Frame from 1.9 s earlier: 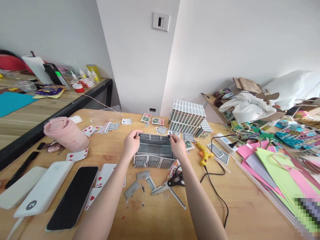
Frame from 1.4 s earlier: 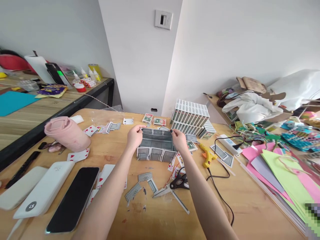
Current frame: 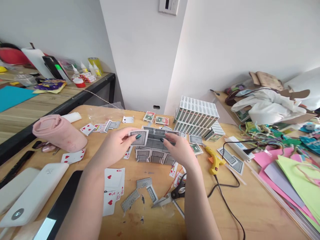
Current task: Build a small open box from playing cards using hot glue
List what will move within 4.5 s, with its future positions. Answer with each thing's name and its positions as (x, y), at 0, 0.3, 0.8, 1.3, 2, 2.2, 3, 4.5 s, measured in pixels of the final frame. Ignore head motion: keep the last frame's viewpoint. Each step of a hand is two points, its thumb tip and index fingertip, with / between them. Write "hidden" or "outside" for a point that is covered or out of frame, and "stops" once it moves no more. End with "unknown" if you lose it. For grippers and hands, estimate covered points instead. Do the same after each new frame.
playing card with grey patterned back: (138, 137) (146, 138) (163, 131) (160, 133) (155, 139) (153, 139) (143, 146) (143, 147)
left hand: (136, 137)/(139, 135) (147, 136)/(147, 138) (138, 147)/(144, 150) (137, 148)/(146, 151) (143, 150)/(145, 154) (141, 151)/(144, 152) (137, 146)/(134, 151) (136, 148)/(129, 154)
right hand: (165, 138)/(163, 134) (156, 144)/(153, 139) (163, 139)/(162, 136) (161, 140)/(160, 139) (158, 146)/(154, 141) (156, 146)/(152, 141) (150, 150)/(151, 151) (149, 151)/(152, 153)

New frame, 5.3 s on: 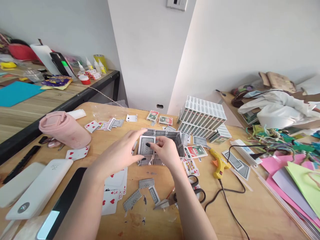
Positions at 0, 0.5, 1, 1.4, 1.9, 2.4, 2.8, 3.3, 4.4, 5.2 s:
playing card with grey patterned back: (146, 146) (146, 148) (145, 148) (146, 151) (146, 153) (145, 156) (148, 150) (146, 156) (160, 138) (164, 146)
left hand: (141, 154)/(147, 133) (142, 158)/(146, 149) (140, 157)/(140, 145) (141, 159)/(140, 148) (149, 161)/(137, 146) (148, 160)/(140, 146) (149, 160)/(139, 144) (146, 159)/(139, 144) (143, 159)/(142, 148) (150, 164)/(156, 160)
right hand: (149, 144)/(151, 143) (149, 146)/(150, 140) (149, 146)/(150, 141) (150, 151)/(150, 153) (152, 156)/(151, 158) (153, 156)/(150, 159) (151, 154)/(150, 155) (152, 156)/(146, 159) (160, 141)/(161, 142) (164, 150)/(165, 150)

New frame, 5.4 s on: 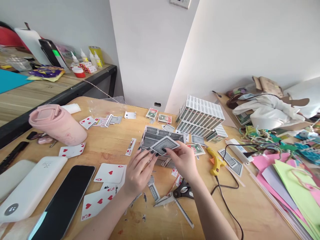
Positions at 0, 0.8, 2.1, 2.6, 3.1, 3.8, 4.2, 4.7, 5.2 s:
left hand: (151, 162)/(157, 157) (150, 164)/(157, 160) (152, 151)/(153, 152) (152, 150)/(154, 151) (153, 150)/(154, 152) (154, 151)/(153, 154) (159, 155)/(165, 152) stops
right hand: (166, 149)/(166, 149) (170, 153)/(170, 154) (161, 151)/(162, 156) (160, 152)/(161, 156) (160, 152)/(161, 157) (171, 145)/(165, 143) (168, 143)/(162, 144) (184, 135)/(180, 136) (181, 140)/(177, 137)

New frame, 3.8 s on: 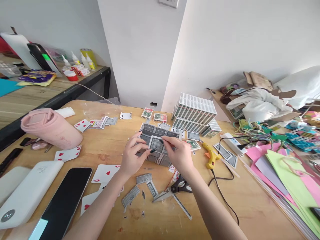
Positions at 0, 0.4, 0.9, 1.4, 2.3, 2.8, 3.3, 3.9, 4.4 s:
playing card with grey patterned back: (156, 145) (156, 141) (158, 143) (158, 143) (156, 146) (154, 134) (156, 140) (161, 138) (154, 140)
left hand: (149, 148)/(148, 152) (154, 153)/(159, 149) (155, 152)/(160, 149) (155, 151)/(159, 148) (154, 145)/(152, 147) (151, 136)/(147, 137) (152, 141)/(152, 134) (155, 162)/(160, 152) (155, 164)/(159, 154)
right hand: (165, 142)/(159, 140) (163, 140)/(158, 141) (178, 131)/(174, 132) (175, 136)/(171, 134) (161, 153)/(165, 156) (159, 153)/(161, 151) (166, 145)/(167, 146) (168, 145)/(166, 138) (164, 145)/(160, 140)

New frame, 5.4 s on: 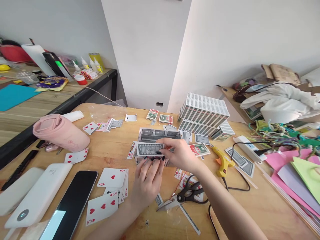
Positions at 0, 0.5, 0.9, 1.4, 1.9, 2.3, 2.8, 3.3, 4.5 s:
left hand: (158, 171)/(164, 163) (158, 171)/(164, 163) (158, 173)/(164, 164) (148, 161)/(138, 147) (142, 160)/(139, 149) (135, 160)/(140, 151) (136, 158)/(140, 153) (137, 158)/(140, 153) (141, 149)/(142, 154)
right hand: (162, 150)/(155, 144) (161, 149)/(155, 143) (159, 151)/(156, 157) (164, 154)/(163, 161) (159, 153)/(154, 158) (160, 154)/(154, 158) (156, 155)/(154, 159) (156, 155)/(155, 161) (154, 159)/(151, 149)

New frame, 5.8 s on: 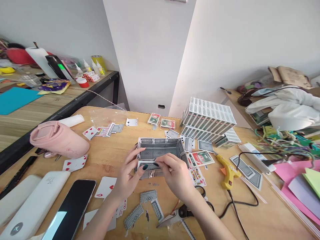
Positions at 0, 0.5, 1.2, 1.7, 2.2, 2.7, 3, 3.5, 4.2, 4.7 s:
left hand: (143, 165)/(149, 159) (141, 165)/(145, 151) (140, 167)/(135, 151) (139, 166)/(134, 149) (143, 168)/(136, 149) (143, 168)/(137, 150) (144, 169)/(139, 152) (144, 169)/(137, 151) (143, 168)/(140, 155) (143, 168)/(139, 157)
right hand: (161, 161)/(154, 165) (156, 163)/(154, 165) (154, 164)/(152, 162) (153, 166)/(151, 161) (156, 166)/(151, 168) (154, 166)/(151, 170) (151, 167)/(148, 172) (152, 168)/(146, 173) (156, 163)/(150, 166) (157, 163)/(153, 161)

